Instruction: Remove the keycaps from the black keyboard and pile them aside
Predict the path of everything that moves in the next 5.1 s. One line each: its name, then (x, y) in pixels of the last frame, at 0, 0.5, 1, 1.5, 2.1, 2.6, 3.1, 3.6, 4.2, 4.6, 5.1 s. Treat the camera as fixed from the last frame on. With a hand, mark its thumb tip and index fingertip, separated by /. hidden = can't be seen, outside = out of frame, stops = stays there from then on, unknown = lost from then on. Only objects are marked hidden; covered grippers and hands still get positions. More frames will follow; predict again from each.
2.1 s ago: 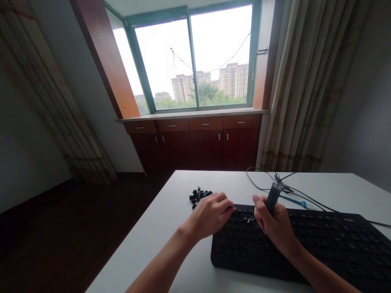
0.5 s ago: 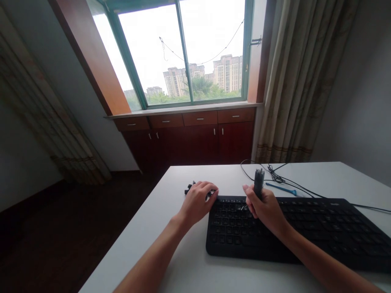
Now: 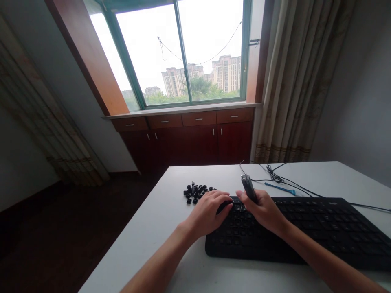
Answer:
dark keycap puller with wire tip: (250, 192) (248, 192) (246, 192) (243, 185) (244, 189) (239, 188) (242, 191) (247, 195) (249, 190) (249, 194) (249, 191)
left hand: (232, 204)/(236, 202) (232, 204)/(236, 203) (235, 216)/(243, 210) (236, 218)/(242, 214) (239, 216)/(244, 215) (236, 214)/(243, 213) stops
right hand: (238, 192)/(250, 206) (236, 196)/(249, 209) (234, 197)/(246, 209) (231, 189)/(243, 204) (233, 194)/(245, 208) (229, 192)/(239, 204) (232, 196)/(242, 208) (234, 197)/(244, 209) (236, 191)/(246, 208) (236, 194)/(245, 207) (238, 192)/(244, 199)

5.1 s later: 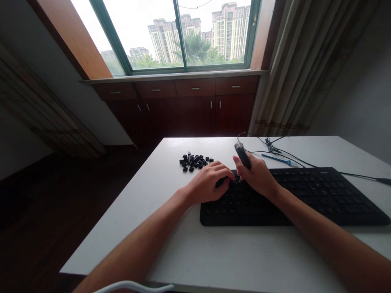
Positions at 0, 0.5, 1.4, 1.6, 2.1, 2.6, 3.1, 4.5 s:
dark keycap puller with wire tip: (244, 160) (247, 158) (243, 163) (243, 162) (245, 159) (250, 157) (244, 160) (254, 160)
left hand: (228, 182)/(237, 182) (228, 182)/(237, 181) (228, 180)/(237, 179) (228, 180)/(237, 179) (228, 180)/(237, 179) (239, 188)/(239, 178) (238, 183)/(239, 181) (233, 186)/(239, 181)
right hand: (233, 161)/(239, 168) (235, 158)/(240, 171) (235, 163)/(241, 168) (236, 165)/(240, 168) (236, 162)/(242, 171) (233, 161)/(241, 178) (234, 167)/(242, 180) (237, 170)/(236, 177)

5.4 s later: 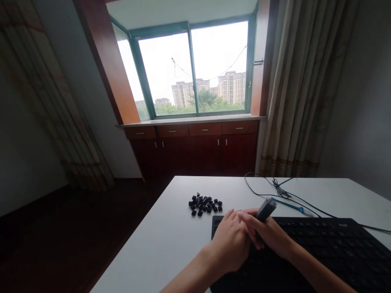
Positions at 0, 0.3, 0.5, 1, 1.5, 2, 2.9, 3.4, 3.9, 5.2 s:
dark keycap puller with wire tip: (263, 213) (267, 214) (268, 215) (274, 214) (275, 212) (275, 212) (273, 213) (273, 213) (273, 213) (278, 202)
black keycap: hidden hidden hidden hidden (238, 224) (200, 190) (206, 202) hidden hidden hidden
left hand: (251, 238)/(256, 246) (253, 236)/(259, 223) (253, 238)/(261, 222) (250, 229)/(257, 226) (237, 222)/(240, 222) (203, 192)/(203, 190) (208, 199)/(209, 202) (209, 199)/(211, 201) (235, 216)/(239, 211) (239, 222)/(243, 221)
right hand: (240, 212)/(248, 234) (245, 208)/(252, 228) (246, 209)/(250, 226) (248, 206)/(259, 227) (249, 204)/(258, 227) (249, 205)/(260, 229) (248, 205)/(258, 229) (248, 205)/(257, 229) (247, 205)/(256, 228) (254, 197)/(268, 220)

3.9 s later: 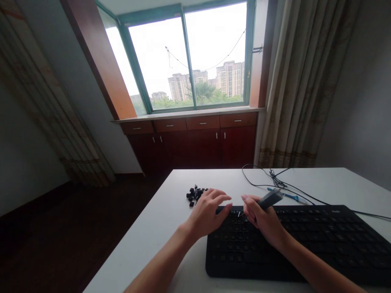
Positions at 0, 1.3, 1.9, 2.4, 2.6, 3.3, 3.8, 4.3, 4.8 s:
dark keycap puller with wire tip: (266, 202) (271, 191) (266, 192) (263, 192) (267, 193) (260, 195) (260, 195) (257, 197) (261, 203)
left hand: (230, 205)/(234, 201) (234, 211)/(238, 210) (246, 221)/(252, 220) (245, 222)/(251, 221) (246, 224)/(251, 222) (250, 229)/(255, 228) (253, 231)/(258, 225) (250, 228)/(259, 234) (257, 228)/(264, 207)
right hand: (242, 195)/(250, 217) (248, 187)/(262, 208) (245, 194)/(262, 210) (242, 194)/(260, 212) (245, 197)/(265, 214) (241, 197)/(258, 216) (243, 198)/(253, 215) (240, 203)/(253, 222) (244, 198)/(254, 218)

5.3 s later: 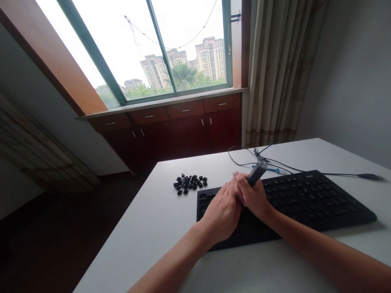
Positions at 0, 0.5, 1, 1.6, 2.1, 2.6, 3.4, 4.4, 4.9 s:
dark keycap puller with wire tip: (254, 177) (261, 171) (260, 170) (252, 167) (247, 175) (246, 176) (234, 174) (246, 173) (246, 174)
black keycap: hidden (231, 201) (201, 179) (201, 181) hidden hidden hidden hidden hidden
left hand: (240, 202)/(247, 184) (234, 207)/(234, 199) (203, 180)/(206, 179) (201, 180)/(203, 180) (227, 196)/(232, 191) (237, 203)/(237, 194) (234, 200)/(236, 195) (233, 199)/(236, 195) (235, 201)/(240, 194)
right hand: (235, 173)/(243, 194) (240, 166)/(248, 185) (239, 167)/(248, 185) (232, 170)/(244, 186) (228, 182)/(240, 193) (227, 182)/(237, 194) (221, 182)/(234, 192) (227, 179)/(238, 192) (228, 178)/(239, 191)

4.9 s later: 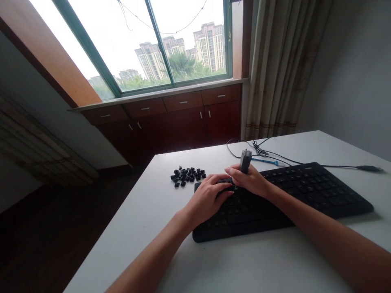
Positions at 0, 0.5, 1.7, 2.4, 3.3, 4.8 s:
dark keycap puller with wire tip: (244, 165) (242, 163) (238, 170) (245, 174) (258, 162) (247, 173)
left hand: (232, 192)/(238, 186) (231, 189)/(235, 187) (232, 192)/(237, 198) (236, 192)/(243, 202) (230, 189)/(231, 184) (231, 192)/(240, 185)
right hand: (226, 169)/(237, 182) (224, 170)/(236, 182) (220, 175)/(233, 192) (225, 174)/(232, 190) (236, 157)/(237, 173) (236, 163)/(233, 184)

